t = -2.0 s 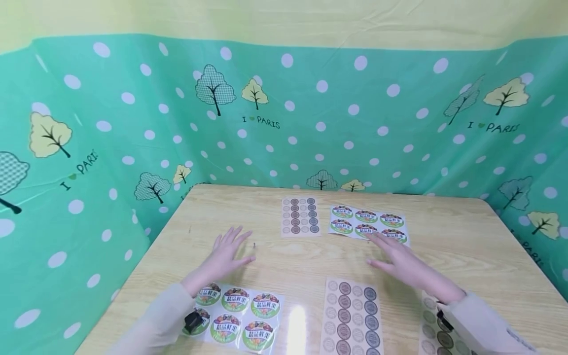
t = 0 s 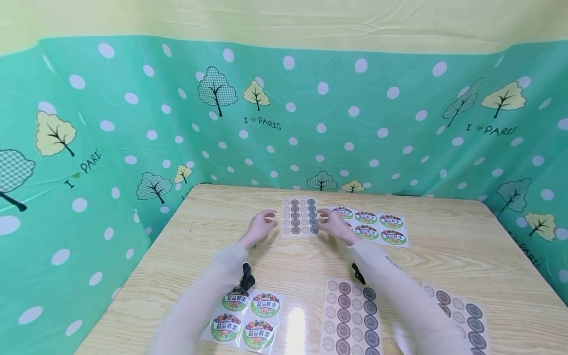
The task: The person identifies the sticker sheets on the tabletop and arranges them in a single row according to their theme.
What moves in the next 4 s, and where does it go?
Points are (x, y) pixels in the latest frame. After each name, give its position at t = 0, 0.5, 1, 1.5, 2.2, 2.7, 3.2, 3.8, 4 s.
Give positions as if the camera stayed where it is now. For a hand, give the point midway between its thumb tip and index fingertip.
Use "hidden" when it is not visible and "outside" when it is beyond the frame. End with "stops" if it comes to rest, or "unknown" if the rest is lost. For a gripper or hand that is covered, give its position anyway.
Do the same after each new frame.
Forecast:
brown round-sticker sheet: (300, 217) (300, 217) (299, 217) (300, 216) (299, 220) (294, 221) (281, 226) (247, 238) (238, 242)
left hand: (273, 218) (277, 215) (279, 218) (279, 215) (279, 216) (272, 217) (259, 220) (225, 232) (215, 236)
right hand: (314, 219) (312, 217) (311, 217) (311, 216) (313, 214) (311, 216) (297, 224) (266, 234) (255, 238)

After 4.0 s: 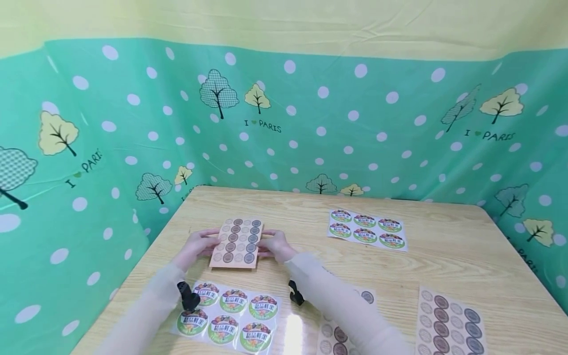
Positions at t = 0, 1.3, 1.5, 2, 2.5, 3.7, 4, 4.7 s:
brown round-sticker sheet: (237, 244) (209, 252) stops
left hand: (215, 237) (185, 249) (184, 249) (181, 249) (201, 240) (278, 258) (301, 268) (328, 284)
right hand: (254, 240) (225, 252) (224, 253) (222, 256) (230, 260) (331, 265) (349, 279) (367, 294)

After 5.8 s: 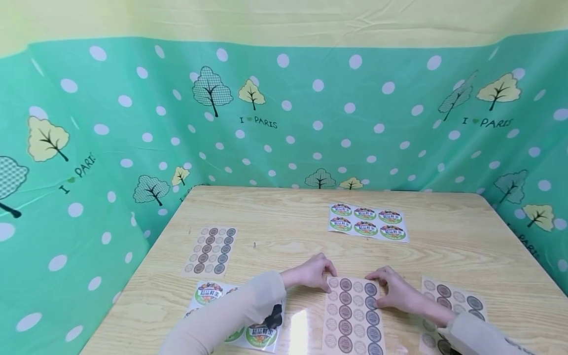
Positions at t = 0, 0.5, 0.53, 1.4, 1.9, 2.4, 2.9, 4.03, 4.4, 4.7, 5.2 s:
brown round-sticker sheet: (352, 318) (351, 318) (351, 318) (341, 307) (321, 290) (295, 272) (278, 262) (255, 252) stops
left hand: (330, 288) (330, 286) (330, 286) (321, 269) (303, 253) (279, 240) (261, 232) (238, 225) (236, 226) stops
right hand: (368, 296) (369, 295) (369, 295) (360, 275) (342, 262) (317, 248) (300, 238) (275, 230) (273, 231) stops

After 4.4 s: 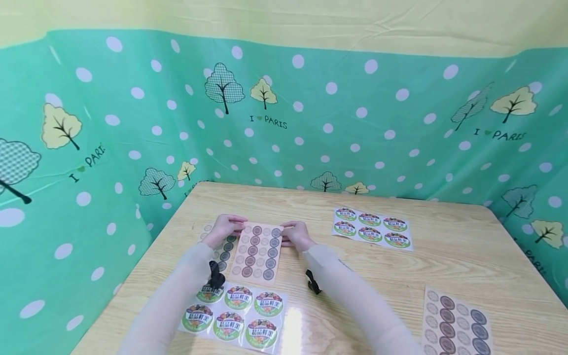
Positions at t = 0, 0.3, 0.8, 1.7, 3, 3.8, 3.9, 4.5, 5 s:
left hand: (241, 224) (239, 224) (238, 225) (236, 224) (278, 232) (318, 244) (323, 247) (349, 257) (374, 268)
right hand: (277, 231) (274, 232) (274, 231) (275, 233) (329, 245) (373, 262) (381, 265) (410, 275) (434, 285)

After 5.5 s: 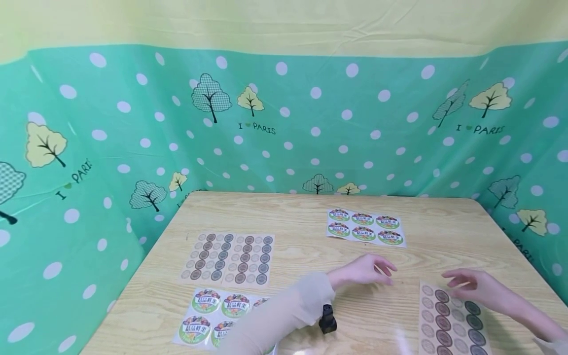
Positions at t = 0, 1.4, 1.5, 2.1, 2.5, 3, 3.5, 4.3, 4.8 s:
brown round-sticker sheet: (453, 322) (454, 324) (454, 324) (453, 325) (453, 324) (454, 324) (448, 320) (429, 312) (404, 301)
left hand: (393, 279) (419, 289) (419, 289) (422, 293) (423, 294) (423, 296) (424, 289) (406, 276) (382, 263)
right hand: (449, 288) (465, 301) (465, 302) (464, 305) (462, 306) (462, 307) (460, 305) (447, 288) unknown

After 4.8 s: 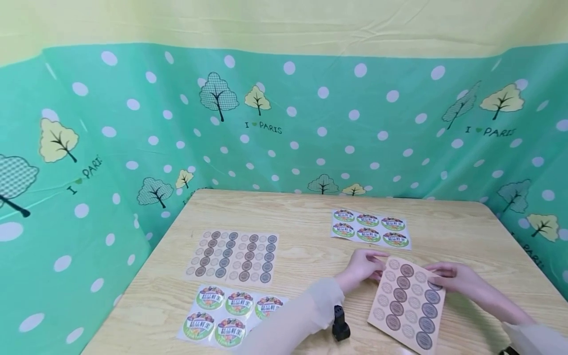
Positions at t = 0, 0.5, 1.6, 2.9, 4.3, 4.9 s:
brown round-sticker sheet: (409, 304) (384, 292) (336, 268) (303, 260) (296, 260) (296, 262)
left hand: (387, 265) (364, 255) (314, 239) (282, 238) (275, 241) (275, 241)

